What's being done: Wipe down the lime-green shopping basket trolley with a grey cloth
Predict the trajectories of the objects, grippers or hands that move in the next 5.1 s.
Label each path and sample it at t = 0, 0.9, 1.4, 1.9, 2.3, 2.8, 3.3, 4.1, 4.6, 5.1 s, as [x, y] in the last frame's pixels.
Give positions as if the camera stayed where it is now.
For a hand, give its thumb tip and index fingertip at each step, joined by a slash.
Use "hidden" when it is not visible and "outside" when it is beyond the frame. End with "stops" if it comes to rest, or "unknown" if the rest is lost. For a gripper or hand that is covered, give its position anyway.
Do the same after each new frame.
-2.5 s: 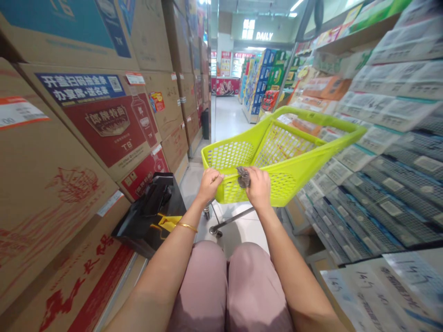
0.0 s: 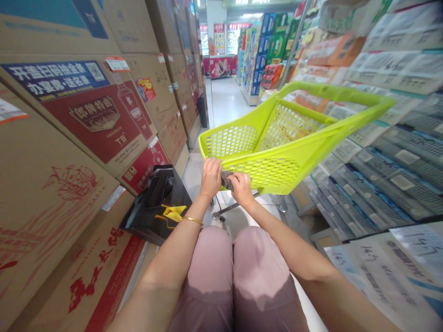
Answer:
lime-green shopping trolley: [267, 149] [264, 148] [262, 147] stops
grey cloth: [227, 180] [224, 179] [220, 177] [220, 181] [219, 188] [221, 173] [219, 181] [218, 182] [219, 179] [217, 166]
left hand: [220, 166]/[223, 163] [219, 161]/[219, 167] [216, 162]/[215, 168] [216, 160]/[214, 167] [215, 159]/[214, 167] [215, 157]/[212, 166] [211, 157]/[209, 167] [207, 159]/[205, 168] [207, 158]/[204, 169] [210, 163]/[211, 170]
right hand: [234, 183]/[226, 179] [229, 180]/[223, 178] [221, 174]/[215, 173] [220, 181]/[216, 179] [223, 187]/[218, 186] [225, 173]/[220, 171] [225, 180]/[219, 178] [224, 183]/[217, 180] [228, 184]/[220, 178] [225, 170]/[215, 161]

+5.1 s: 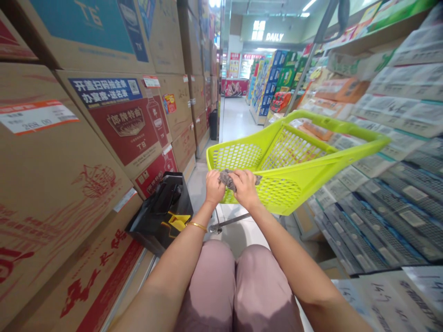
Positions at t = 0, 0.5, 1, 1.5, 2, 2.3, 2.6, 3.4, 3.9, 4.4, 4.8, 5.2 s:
grey cloth: [229, 180] [250, 178] [230, 182] [252, 177] [246, 178] [223, 181] [231, 181] [238, 169] [235, 176] [228, 175] [248, 172] [240, 171]
right hand: [236, 184]/[227, 175] [259, 184]/[250, 173] [236, 183]/[230, 180] [259, 180]/[253, 177] [255, 181]/[249, 178] [231, 184]/[223, 179] [239, 183]/[230, 176] [237, 179]/[234, 168] [237, 185]/[233, 172] [230, 183]/[225, 170] [249, 178]/[246, 171] [239, 178]/[237, 167]

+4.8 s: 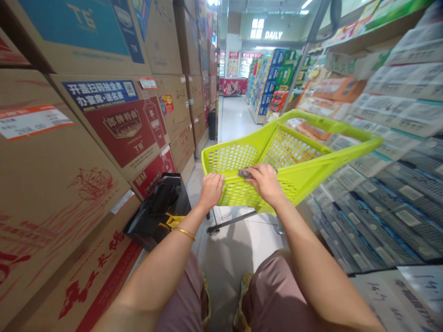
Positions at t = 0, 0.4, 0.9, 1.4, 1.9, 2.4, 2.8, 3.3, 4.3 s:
grey cloth: [245, 173] [236, 172] [225, 175] [245, 172] [235, 169] [221, 175] [239, 173] [221, 174] [222, 174]
right hand: [246, 179]/[243, 172] [236, 179]/[234, 168] [227, 185]/[224, 173] [241, 178]/[244, 171] [232, 169]/[235, 162] [220, 185]/[217, 173] [241, 180]/[238, 171] [225, 182]/[219, 172] [224, 182]/[218, 170]

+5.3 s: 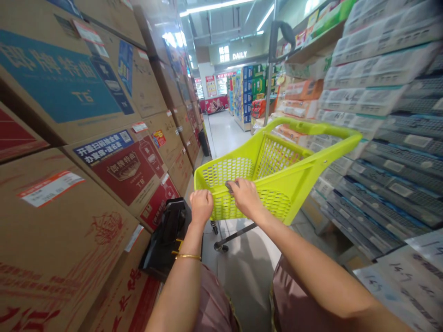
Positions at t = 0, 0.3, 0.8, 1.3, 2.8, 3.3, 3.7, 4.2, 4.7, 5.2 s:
grey cloth: [231, 185] [223, 187] [247, 179] [226, 186] [248, 181] [230, 187] [254, 178] [247, 182] [263, 174] [242, 181]
left hand: [209, 192]/[211, 198] [219, 192]/[221, 196] [220, 189]/[222, 195] [222, 190]/[225, 195] [224, 189]/[226, 195] [224, 190]/[226, 196] [224, 190]/[226, 195] [242, 187]/[244, 190] [239, 186]/[241, 191] [238, 186]/[240, 191]
right hand: [234, 190]/[228, 184] [226, 194]/[220, 185] [249, 185]/[244, 179] [227, 192]/[222, 186] [250, 186]/[243, 180] [233, 192]/[227, 186] [258, 183]/[251, 176] [247, 186]/[243, 180] [267, 179]/[260, 173] [243, 188]/[237, 181]

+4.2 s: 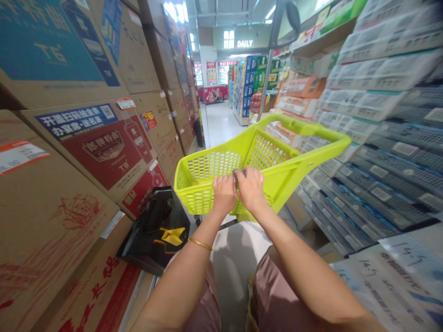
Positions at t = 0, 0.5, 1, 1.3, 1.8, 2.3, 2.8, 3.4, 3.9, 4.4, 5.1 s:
grey cloth: [238, 174] [256, 168] [233, 173] [249, 171] [232, 173] [248, 168] [242, 169] [258, 166] [240, 170] [255, 165] [260, 164]
right hand: [238, 179]/[235, 173] [259, 174]/[253, 166] [234, 180]/[228, 172] [252, 175]/[245, 169] [231, 180]/[227, 174] [250, 174]/[246, 168] [243, 179]/[240, 168] [264, 174]/[257, 164] [243, 176]/[238, 170] [258, 175]/[251, 165] [268, 173]/[259, 162]

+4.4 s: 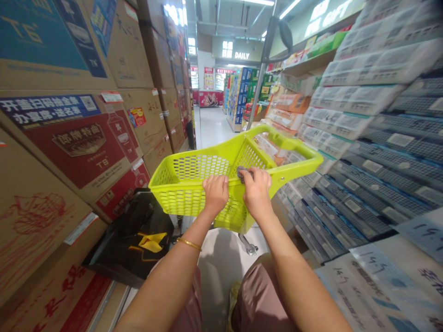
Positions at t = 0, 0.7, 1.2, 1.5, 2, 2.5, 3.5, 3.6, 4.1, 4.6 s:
grey cloth: [242, 172] [247, 172] [234, 174] [247, 171] [246, 171] [244, 173] [237, 174] [242, 174] [245, 184] [243, 187]
left hand: [226, 180]/[227, 184] [226, 180]/[227, 183] [224, 180]/[225, 184] [227, 181]/[228, 182] [236, 178]/[238, 182] [238, 178]/[239, 182] [232, 180]/[234, 184] [233, 179]/[234, 183] [235, 182]/[232, 178] [231, 186]/[226, 176]
right hand: [245, 182]/[238, 172] [254, 181]/[246, 170] [240, 183]/[233, 173] [254, 180]/[246, 169] [253, 181]/[245, 171] [248, 182]/[243, 172] [239, 186]/[233, 176] [249, 185]/[240, 174] [249, 195]/[241, 189] [247, 195]/[239, 187]

